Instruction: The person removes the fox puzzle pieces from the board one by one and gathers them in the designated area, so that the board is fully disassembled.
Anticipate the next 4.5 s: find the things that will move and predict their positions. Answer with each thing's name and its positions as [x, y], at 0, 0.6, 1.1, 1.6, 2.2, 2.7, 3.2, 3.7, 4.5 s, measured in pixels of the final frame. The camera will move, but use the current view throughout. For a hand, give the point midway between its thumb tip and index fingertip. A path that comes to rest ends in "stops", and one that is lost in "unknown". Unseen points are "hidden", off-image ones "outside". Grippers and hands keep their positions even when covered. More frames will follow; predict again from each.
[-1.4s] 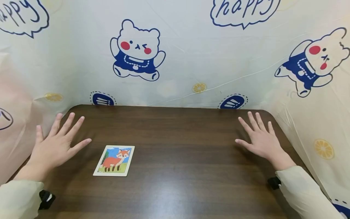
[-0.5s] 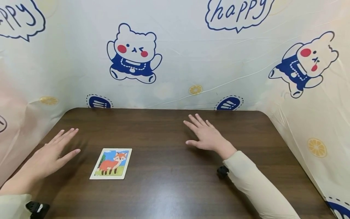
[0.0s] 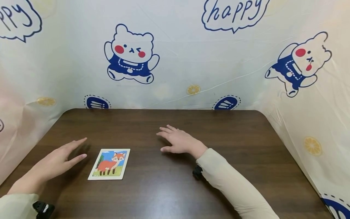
wooden fox puzzle board: [109, 164] [109, 164] [110, 164] [114, 164] [127, 163] [140, 161] [149, 161] [160, 160] [175, 160]
puzzle piece with sky and treetop: [106, 155] [106, 155] [106, 155] [109, 155] [121, 154] [133, 153] [142, 152] [152, 152] [167, 151]
puzzle piece with sky and fox ear: [114, 155] [114, 155] [114, 155] [117, 155] [129, 153] [140, 152] [149, 151] [159, 151] [174, 151]
puzzle piece with fox head: [122, 156] [122, 156] [122, 155] [125, 154] [136, 153] [148, 151] [157, 151] [167, 151] [182, 152]
puzzle piece with tree and fox back: [102, 164] [102, 164] [103, 164] [107, 164] [120, 162] [132, 161] [141, 160] [152, 159] [167, 159]
left hand: [82, 147] [88, 155] [92, 159] [99, 159] [111, 158] [123, 157] [132, 156] [142, 156] [157, 156]
right hand: [153, 142] [128, 154] [121, 159] [123, 160] [135, 158] [147, 157] [156, 157] [165, 156] [180, 157]

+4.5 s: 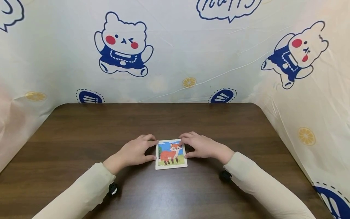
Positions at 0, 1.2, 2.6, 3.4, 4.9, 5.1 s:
puzzle piece with sky and treetop: [163, 146] [162, 147] [161, 145] [172, 140] [189, 136] [189, 136]
right hand: [176, 152] [156, 148] [155, 144] [165, 138] [184, 134] [183, 134]

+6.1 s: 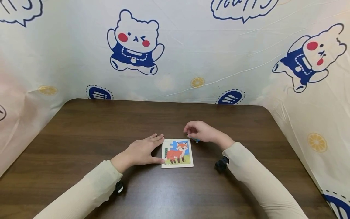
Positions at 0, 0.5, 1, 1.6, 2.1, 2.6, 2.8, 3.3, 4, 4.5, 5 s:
puzzle piece with sky and fox ear: [176, 145] [176, 145] [175, 145] [175, 145] [175, 144] [178, 141] [181, 141] [189, 138] [204, 137] [208, 137] [209, 137]
right hand: [181, 135] [168, 142] [168, 147] [168, 147] [169, 143] [172, 141] [174, 140] [182, 137] [197, 135] [202, 135] [203, 134]

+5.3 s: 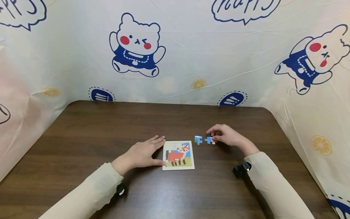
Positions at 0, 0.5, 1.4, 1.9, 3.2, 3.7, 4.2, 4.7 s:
puzzle piece with fox head: [185, 147] [185, 147] [186, 146] [187, 147] [185, 146] [190, 144] [198, 143] [207, 141]
right hand: [205, 136] [192, 138] [177, 150] [178, 151] [176, 147] [182, 145] [190, 143] [199, 140]

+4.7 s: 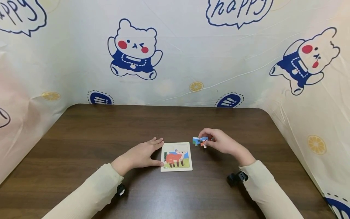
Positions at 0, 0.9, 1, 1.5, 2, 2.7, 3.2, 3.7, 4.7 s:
puzzle piece with fox head: [204, 142] [222, 140] [222, 140] stops
right hand: [197, 141] [215, 139] [216, 139] [216, 142] [214, 141] [202, 137] [179, 142] [167, 150] [161, 156]

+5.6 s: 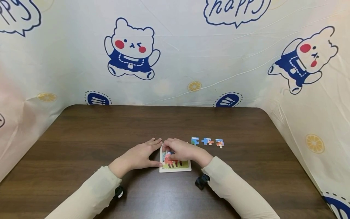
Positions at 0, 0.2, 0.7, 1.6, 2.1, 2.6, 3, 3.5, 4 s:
puzzle piece with tree and fox back: [167, 156] [167, 156] [167, 155] [175, 152] [187, 151] [195, 152] stops
right hand: [161, 156] [160, 156] [160, 154] [169, 151] [181, 149] [190, 150] [191, 150] [193, 149] [185, 148]

